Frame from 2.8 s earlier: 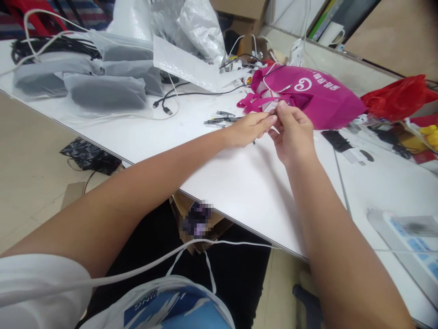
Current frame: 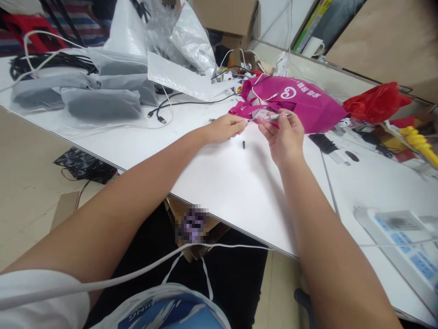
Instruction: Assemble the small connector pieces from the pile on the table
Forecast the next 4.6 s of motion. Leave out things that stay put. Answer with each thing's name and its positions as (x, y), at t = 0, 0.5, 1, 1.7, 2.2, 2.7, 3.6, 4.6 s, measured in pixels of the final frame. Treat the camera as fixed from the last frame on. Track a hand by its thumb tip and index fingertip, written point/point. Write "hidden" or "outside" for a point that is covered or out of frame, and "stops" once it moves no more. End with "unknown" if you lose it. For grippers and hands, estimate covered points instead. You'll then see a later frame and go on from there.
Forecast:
white pen barrel: (276, 116) (275, 114) (261, 122) (259, 125) (258, 126) (255, 129) (255, 121) (259, 135)
left hand: (246, 123)/(238, 134) (248, 127)/(238, 137) (252, 134)/(242, 139) (252, 134)/(250, 137) (251, 134)/(248, 139) (252, 130)/(243, 139) (253, 121)/(245, 135) (253, 144)/(256, 141)
right hand: (282, 103)/(279, 112) (271, 104)/(272, 111) (254, 110)/(262, 126) (250, 112)/(262, 129) (248, 114)/(257, 131) unknown

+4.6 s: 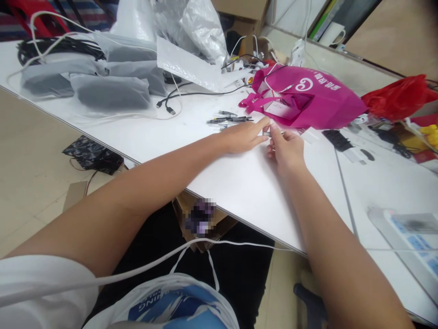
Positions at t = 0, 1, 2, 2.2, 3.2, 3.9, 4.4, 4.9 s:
white pen barrel: (272, 129) (274, 131) (291, 126) (289, 125) (318, 161) stops
left hand: (266, 138)/(268, 135) (267, 135)/(263, 141) (281, 146)/(275, 154) (277, 145)/(275, 153) (243, 105)/(233, 105) (229, 101)/(223, 105) (224, 123)/(227, 122) (223, 129)/(226, 126)
right hand: (267, 116)/(274, 136) (266, 116)/(275, 136) (281, 114)/(289, 135) (276, 117)/(285, 138) (252, 139)/(249, 129) (263, 144)/(254, 139) (269, 138)/(264, 135) (266, 140)/(263, 136)

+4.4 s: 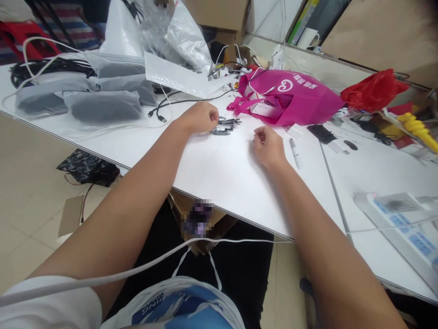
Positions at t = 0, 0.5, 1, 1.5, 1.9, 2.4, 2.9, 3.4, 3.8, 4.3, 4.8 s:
left hand: (214, 127)/(217, 126) (213, 132)/(216, 130) (212, 132)/(216, 130) (213, 132)/(216, 129) (221, 116)/(220, 114) (248, 128)/(243, 122) (243, 135)/(247, 131) (256, 124)/(250, 136) (257, 122)/(253, 131) (259, 121)/(253, 130) (258, 109)/(247, 127)
right hand: (257, 137)/(253, 135) (255, 139)/(251, 136) (254, 140)/(250, 136) (254, 140)/(249, 136) (253, 137)/(251, 134) (256, 129)/(261, 127) (252, 122)/(256, 122) (266, 114)/(263, 113) (263, 116)/(262, 116) (262, 115)/(263, 117) (251, 119)/(253, 114)

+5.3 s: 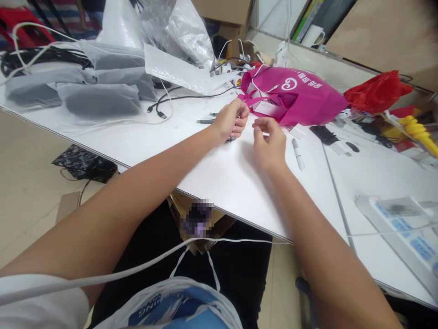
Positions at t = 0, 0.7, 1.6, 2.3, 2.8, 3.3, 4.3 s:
dark grey pen barrel: (229, 140) (229, 143) (252, 134) (260, 128) hidden hidden (281, 124)
thin black pen refill: (228, 134) (228, 134) (232, 132) (235, 138) (246, 131) (254, 128) (248, 134)
left hand: (255, 92)/(238, 115) (244, 91)/(229, 109) (226, 136)/(227, 133) (228, 143)/(229, 141) (239, 137)/(240, 135) (251, 125)/(244, 133) (265, 133)/(249, 135)
right hand: (253, 127)/(251, 123) (231, 146)/(224, 143) (255, 140)/(247, 133) (252, 135)/(256, 129) unknown

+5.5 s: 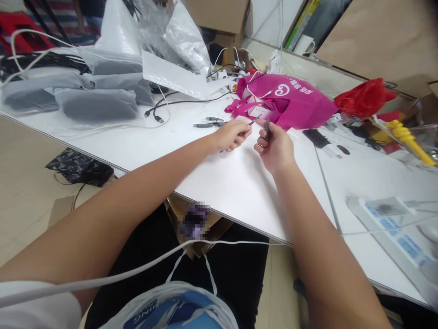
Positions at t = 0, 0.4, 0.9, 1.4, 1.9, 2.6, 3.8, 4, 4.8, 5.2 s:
dark grey pen barrel: (267, 131) (279, 123) (280, 123) (272, 125) (257, 131) (258, 127) (255, 131) (255, 132) (255, 134) (254, 136)
thin black pen refill: (243, 133) (242, 134) (246, 138) (245, 138) (236, 144) hidden hidden hidden hidden hidden
left hand: (254, 132)/(244, 135) (253, 136)/(244, 137) (252, 140)/(246, 142) (249, 140)/(244, 144) (256, 137)/(244, 142) (254, 133)/(249, 140) (254, 135)/(249, 140) (253, 135)/(246, 138) (252, 135)/(247, 143) (253, 140)/(247, 140)
right hand: (264, 115)/(261, 122) (276, 109)/(276, 124) (283, 102)/(273, 122) (262, 108)/(263, 125) (244, 118)/(250, 133) (250, 114)/(260, 134) (251, 115)/(259, 136) (250, 116)/(259, 137) (246, 120)/(259, 139) (248, 119)/(258, 139)

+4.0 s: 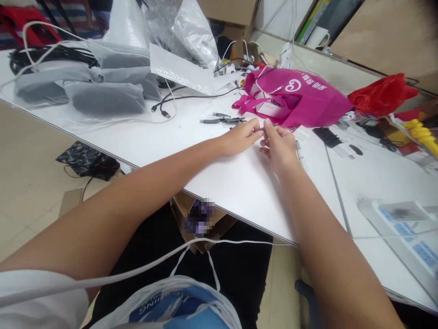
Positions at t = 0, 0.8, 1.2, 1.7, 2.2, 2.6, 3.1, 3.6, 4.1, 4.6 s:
dark grey pen barrel: (264, 129) (264, 131) (263, 133) (266, 131) (266, 131) (269, 130) (269, 131) (269, 129) (278, 128) (269, 136)
left hand: (262, 132)/(255, 134) (260, 132)/(256, 140) (261, 137)/(255, 137) (260, 136)/(256, 143) (260, 136)/(255, 144) (259, 135)/(255, 143) (259, 136)/(254, 143) (260, 134)/(254, 142) (264, 136)/(266, 138) (282, 147)/(272, 145)
right hand: (260, 112)/(268, 134) (256, 116)/(268, 136) (257, 115)/(267, 136) (254, 116)/(268, 137) (257, 115)/(268, 136) (264, 112)/(271, 133) (262, 112)/(272, 133) (265, 111)/(269, 132) (273, 112)/(273, 129) (271, 116)/(266, 135)

